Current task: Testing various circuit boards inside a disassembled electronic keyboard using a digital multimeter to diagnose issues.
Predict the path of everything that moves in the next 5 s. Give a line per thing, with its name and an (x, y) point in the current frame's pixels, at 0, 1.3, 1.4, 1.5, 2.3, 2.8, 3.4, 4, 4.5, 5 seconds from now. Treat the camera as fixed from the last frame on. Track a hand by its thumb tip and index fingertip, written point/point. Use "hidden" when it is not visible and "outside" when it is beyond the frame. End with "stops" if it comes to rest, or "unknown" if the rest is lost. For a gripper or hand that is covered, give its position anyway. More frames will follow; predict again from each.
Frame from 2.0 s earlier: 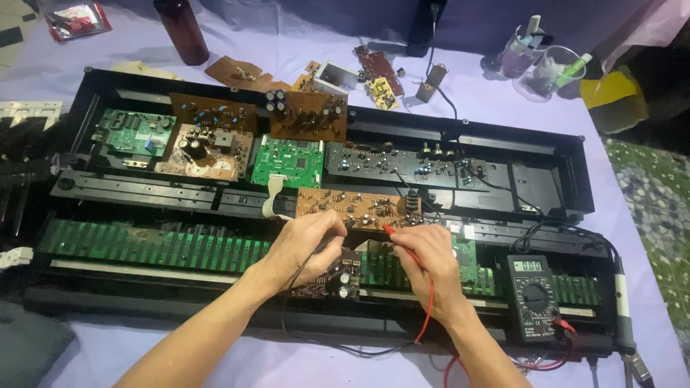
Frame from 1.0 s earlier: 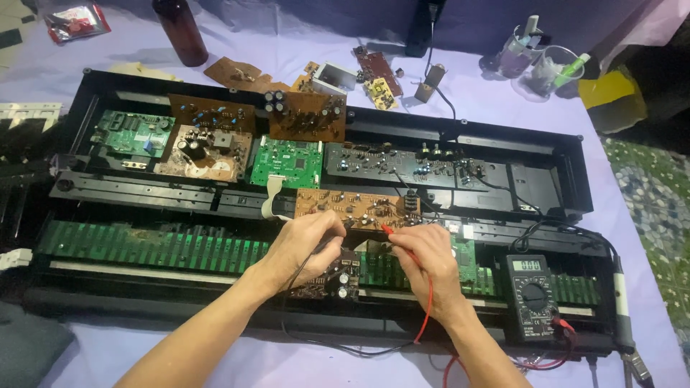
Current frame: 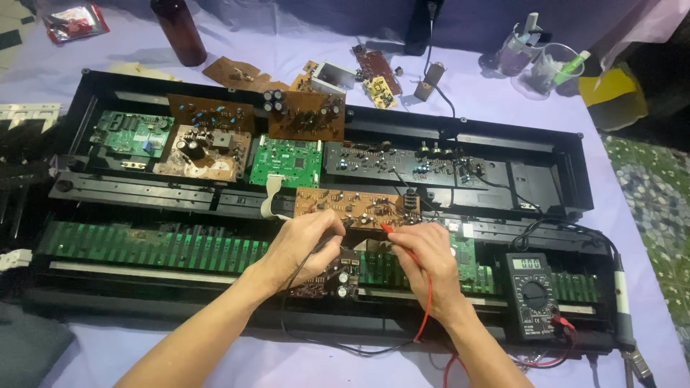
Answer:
right hand: (393, 252)/(390, 239) (396, 240)/(393, 229) (397, 240)/(393, 229) (398, 241)/(394, 229) (396, 240)/(393, 225) (405, 240)/(400, 231) (401, 238)/(399, 228) (400, 237)/(395, 233) (400, 243)/(394, 239) (401, 243)/(395, 238)

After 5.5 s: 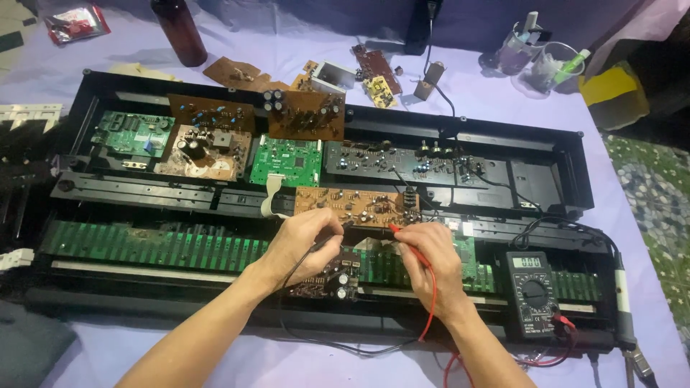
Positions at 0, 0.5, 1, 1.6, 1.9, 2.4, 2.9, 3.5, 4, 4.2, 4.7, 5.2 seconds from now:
right hand: (400, 241)/(394, 236) (401, 241)/(394, 235) (402, 239)/(396, 233) (396, 243)/(390, 236) (395, 243)/(389, 236) (402, 241)/(395, 236) (402, 239)/(395, 235) (406, 239)/(399, 237) (411, 237)/(405, 237) stops

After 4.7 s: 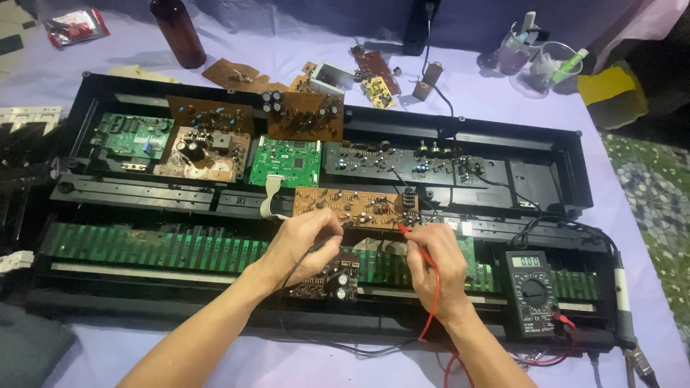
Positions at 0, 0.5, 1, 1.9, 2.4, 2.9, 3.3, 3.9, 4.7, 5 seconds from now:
black multimeter probe: (323, 236) (322, 235) (322, 235) (321, 236) (322, 235) (322, 235) (322, 234) (321, 234) (311, 232) (309, 234)
left hand: (341, 239)/(340, 238) (340, 237)/(340, 235) (340, 238)/(340, 235) (340, 237)/(341, 235) (340, 236)/(341, 234) (339, 236)/(341, 235) (339, 238)/(341, 235) (340, 235)/(340, 233) (327, 235)/(325, 235) (329, 232)/(329, 231)
right hand: (411, 237)/(405, 235) (412, 234)/(406, 234) (411, 235)/(405, 234) (406, 236)/(400, 233) (405, 236)/(399, 232) (406, 237)/(400, 234) (405, 237)/(398, 233) (407, 234)/(401, 231) (399, 249)/(398, 242) (396, 243)/(392, 239)

